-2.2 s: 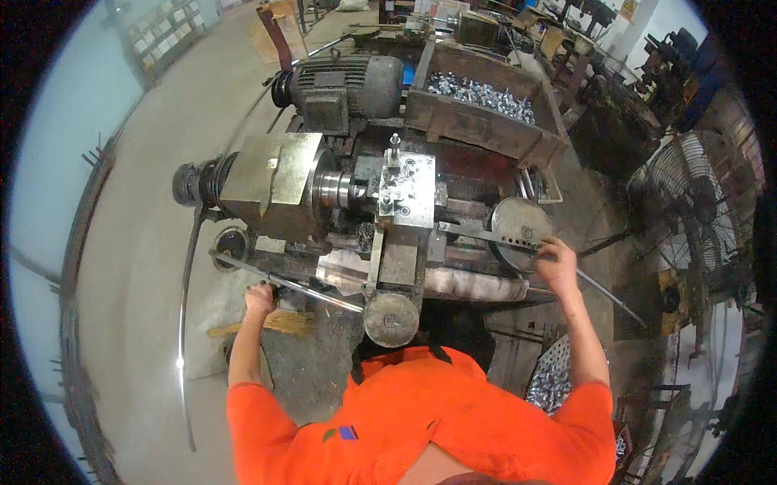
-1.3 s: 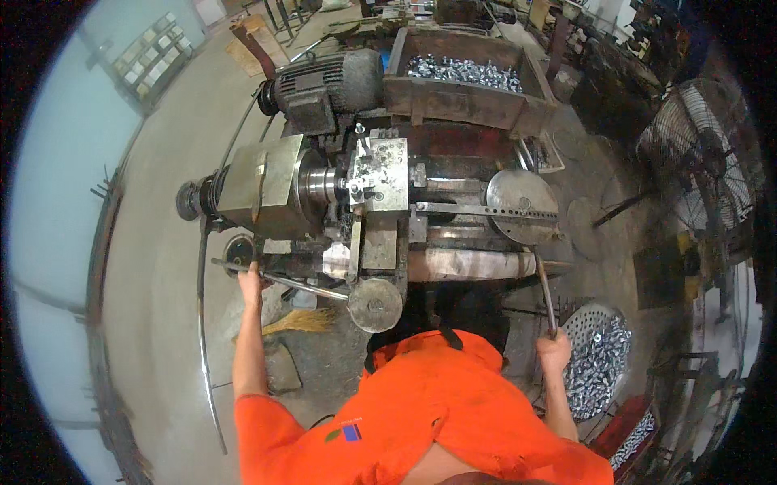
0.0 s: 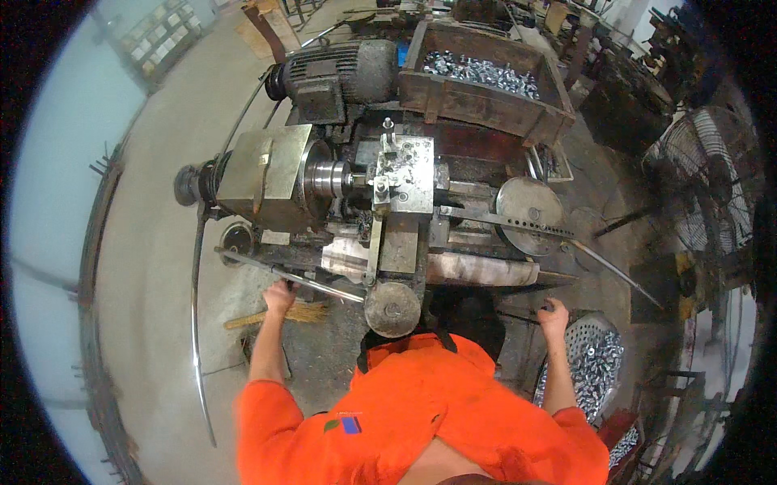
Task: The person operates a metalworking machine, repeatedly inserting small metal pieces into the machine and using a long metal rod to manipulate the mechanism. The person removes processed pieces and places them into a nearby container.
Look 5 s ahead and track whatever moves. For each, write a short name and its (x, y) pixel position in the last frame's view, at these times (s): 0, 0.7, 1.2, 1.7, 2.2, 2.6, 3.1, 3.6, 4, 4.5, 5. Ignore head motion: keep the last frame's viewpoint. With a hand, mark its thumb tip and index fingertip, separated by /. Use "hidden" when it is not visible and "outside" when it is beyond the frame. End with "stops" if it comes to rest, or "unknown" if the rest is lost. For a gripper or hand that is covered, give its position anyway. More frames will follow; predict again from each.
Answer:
long curved steel lever rod: (197, 257) (197, 257) (203, 255) (204, 253) (214, 241) (214, 239) (200, 244) (196, 264) (199, 261) (201, 249) (210, 245)
small shiny metal fitting: (358, 179) (358, 179) (359, 176) (354, 177) (418, 118) hidden hidden hidden hidden hidden hidden
left hand: (297, 285)/(284, 288) (289, 298)/(283, 290) (208, 323)/(199, 325) (213, 322)/(205, 328) (235, 318)/(235, 322) (228, 313)/(225, 309) (220, 288)/(223, 288) (212, 303)/(218, 301) (213, 297)/(218, 295) (214, 289)/(217, 289) (225, 295)/(226, 296)
right hand: (541, 311)/(549, 297) (488, 224)/(484, 204) (358, 193)/(362, 186) (356, 193)/(355, 187) (420, 131)/(428, 123) (512, 187)/(508, 162) (600, 348)/(604, 349) (585, 349)/(589, 347) (578, 342)/(583, 342) (577, 351)/(579, 348) (594, 324)/(589, 325)

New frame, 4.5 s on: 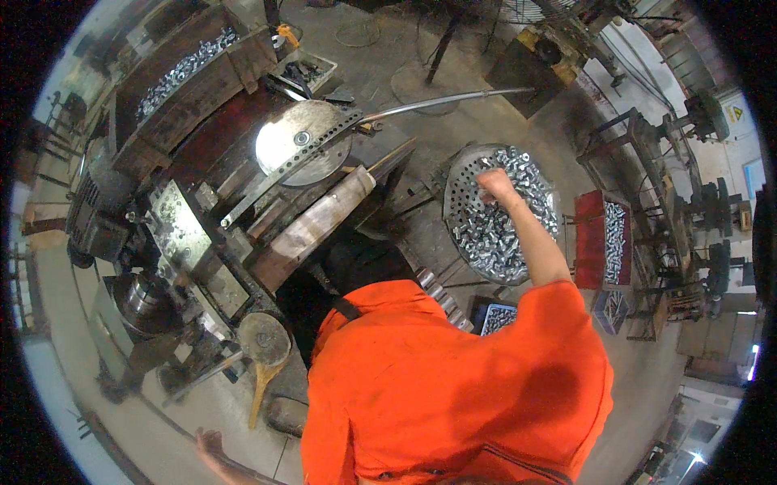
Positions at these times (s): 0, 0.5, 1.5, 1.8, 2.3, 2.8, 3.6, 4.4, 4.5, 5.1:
steel feed lever handle: (447, 99) (447, 99) (447, 99) (447, 99) (447, 99) (447, 99) (437, 137) (409, 189) (423, 174) (446, 108)
sliding steel tool block: (178, 227) (178, 227) (178, 227) (178, 227) (178, 227) (178, 227) (176, 235) (171, 239) (171, 242) (177, 229)
small shiny metal fitting: (481, 177) (479, 171) (159, 272) (155, 277) (151, 270) (159, 278) stops
left hand: (197, 431)/(199, 428) (204, 428)/(206, 427) (259, 456)/(257, 462) (253, 454)/(253, 459) (226, 482)/(225, 484) (238, 374)/(234, 379) (181, 383)/(193, 383) (183, 382)/(197, 386) (183, 384)/(199, 387) (219, 380)/(220, 385)
right hand: (484, 191)/(485, 188) (475, 159)/(472, 163) (173, 272)/(169, 267) (164, 281)/(164, 274) (160, 281)/(161, 269) (260, 192)/(251, 185) (457, 148)/(462, 136) (441, 218)/(442, 201) (451, 193)/(453, 173) (415, 164)/(415, 129)

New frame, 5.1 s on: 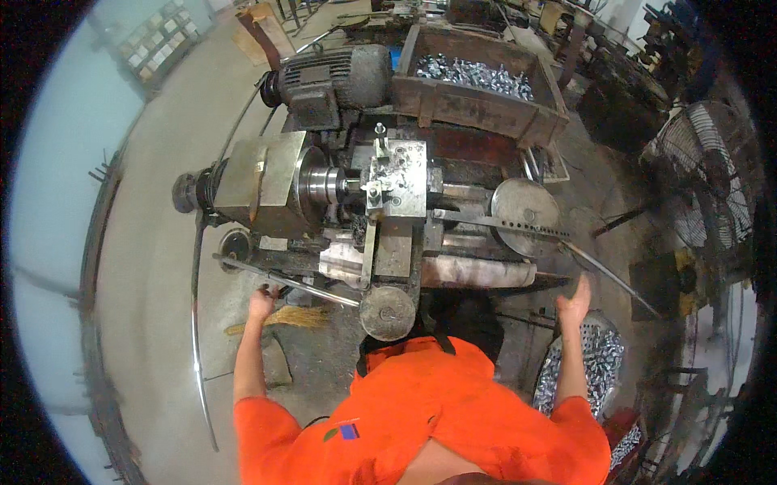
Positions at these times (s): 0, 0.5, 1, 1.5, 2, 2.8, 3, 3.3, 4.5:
long curved steel lever rod: (197, 257) (197, 257) (197, 257) (214, 254) (212, 242) (195, 259) (195, 259) (208, 254) (214, 276)
small shiny metal fitting: (352, 186) (352, 186) (352, 186) (343, 183) (457, 61) hidden hidden hidden hidden
small shiny metal fitting: hidden hidden hidden hidden hidden (587, 359) (575, 351) (574, 349) (347, 179)
left hand: (275, 287)/(267, 290) (306, 297)/(295, 297) (250, 292)/(243, 287) (236, 336)/(226, 345) (232, 312)/(230, 312) (214, 292)/(218, 295) (209, 296)/(214, 300) (223, 306)/(227, 308) (242, 358)/(232, 357)
right hand: (563, 295)/(583, 272) (546, 300)/(552, 279) (409, 198)/(399, 177) (352, 202)/(351, 192) (461, 105)/(455, 76) (584, 361)/(589, 363) (577, 353)/(581, 353) (574, 348)/(577, 349) (352, 196)/(356, 189)

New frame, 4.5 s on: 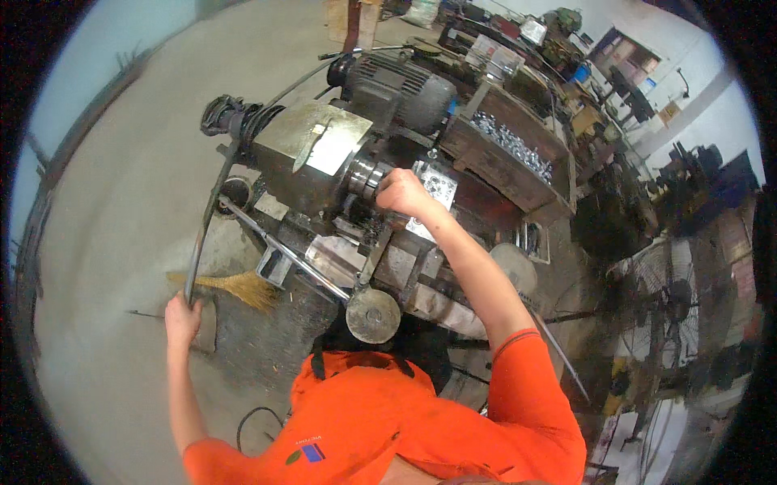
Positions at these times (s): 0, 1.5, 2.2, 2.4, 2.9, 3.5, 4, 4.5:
long curved steel lever rod: (209, 209) (191, 185) (191, 185) (191, 185) (191, 185) (191, 185) (191, 185) (201, 184)
steel feed lever handle: (561, 354) (562, 357) (503, 367) (504, 365) (538, 356) (564, 360) stops
left hand: (198, 304)/(188, 298) (255, 253)/(250, 247) (254, 212)/(250, 219) (255, 212)/(251, 223) (254, 214)/(253, 226) (271, 261)/(257, 262) (270, 273)/(260, 268) (176, 228)/(170, 222)
right hand: (384, 199)/(388, 195) (548, 354)/(558, 343) (487, 399)/(490, 401) (483, 399)/(487, 400) (538, 377)/(550, 369) (492, 366)/(502, 355) (513, 327)/(517, 315) (390, 202)/(391, 195)

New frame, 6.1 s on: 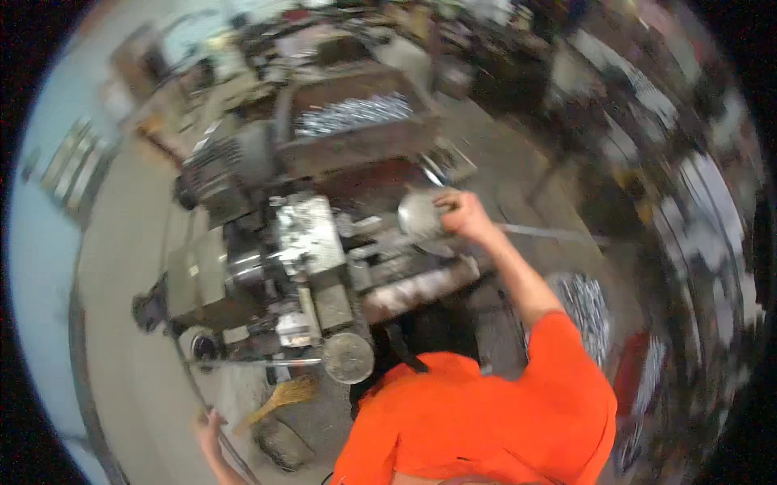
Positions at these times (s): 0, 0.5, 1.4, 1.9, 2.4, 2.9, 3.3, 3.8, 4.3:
long curved steel lever rod: (186, 366) (171, 356) (184, 359) (181, 357) (188, 371) (190, 378) (190, 376) (171, 369) (175, 373)
small shiny metal fitting: hidden (561, 315) (547, 313) (463, 245) (280, 258) (274, 255) (266, 255) (280, 244) (274, 258)
left hand: (217, 405)/(215, 404) (198, 387)/(199, 389) (213, 393)/(218, 395) (213, 400)/(214, 402) (241, 432)/(231, 433) (248, 440)/(239, 445) (243, 442)/(237, 446) (191, 442)/(187, 442) (278, 381)/(268, 377)
right hand: (443, 220)/(435, 204) (558, 317)/(560, 317) (550, 315)/(550, 315) (494, 252)/(473, 257) (309, 268)/(290, 265) (281, 265)/(279, 261) (265, 258)/(270, 253) (281, 246)/(281, 242) (468, 230)/(464, 224)

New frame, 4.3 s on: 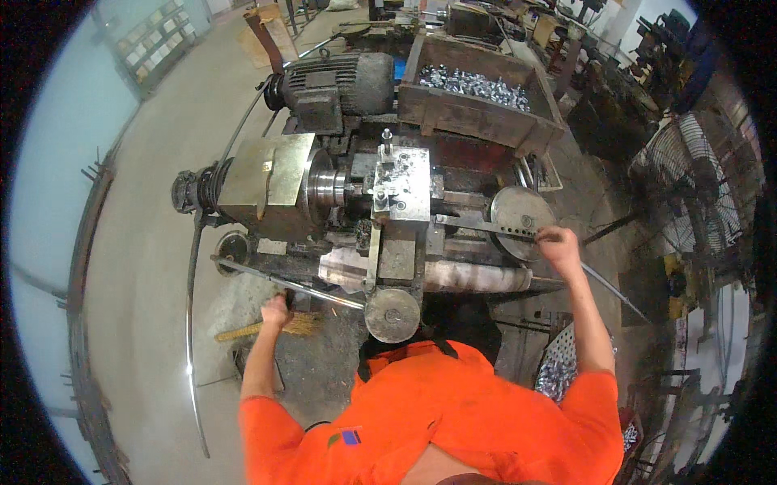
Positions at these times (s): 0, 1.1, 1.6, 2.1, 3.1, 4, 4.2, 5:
long curved steel lever rod: (193, 257) (193, 257) (193, 257) (193, 257) (193, 257) (210, 245) (213, 244) (191, 266)
steel feed lever handle: (609, 286) (544, 309) (572, 295) (606, 284) stops
small shiny metal fitting: (353, 189) (353, 189) (353, 189) (353, 189) (353, 189) (421, 99) hidden hidden
left hand: (290, 308)/(282, 301) (256, 262)/(256, 269) (256, 263)/(258, 272) (289, 298)/(273, 292) (241, 293)/(235, 288) (229, 315)/(227, 319) (227, 306)/(224, 308) (203, 299)/(205, 302)
right hand: (543, 244)/(541, 236) (538, 340)/(544, 340) (574, 314)/(585, 303) (546, 306)/(562, 284) (411, 205)/(402, 186) (421, 138)/(422, 123) (460, 171)/(450, 142) (581, 339)/(585, 336)

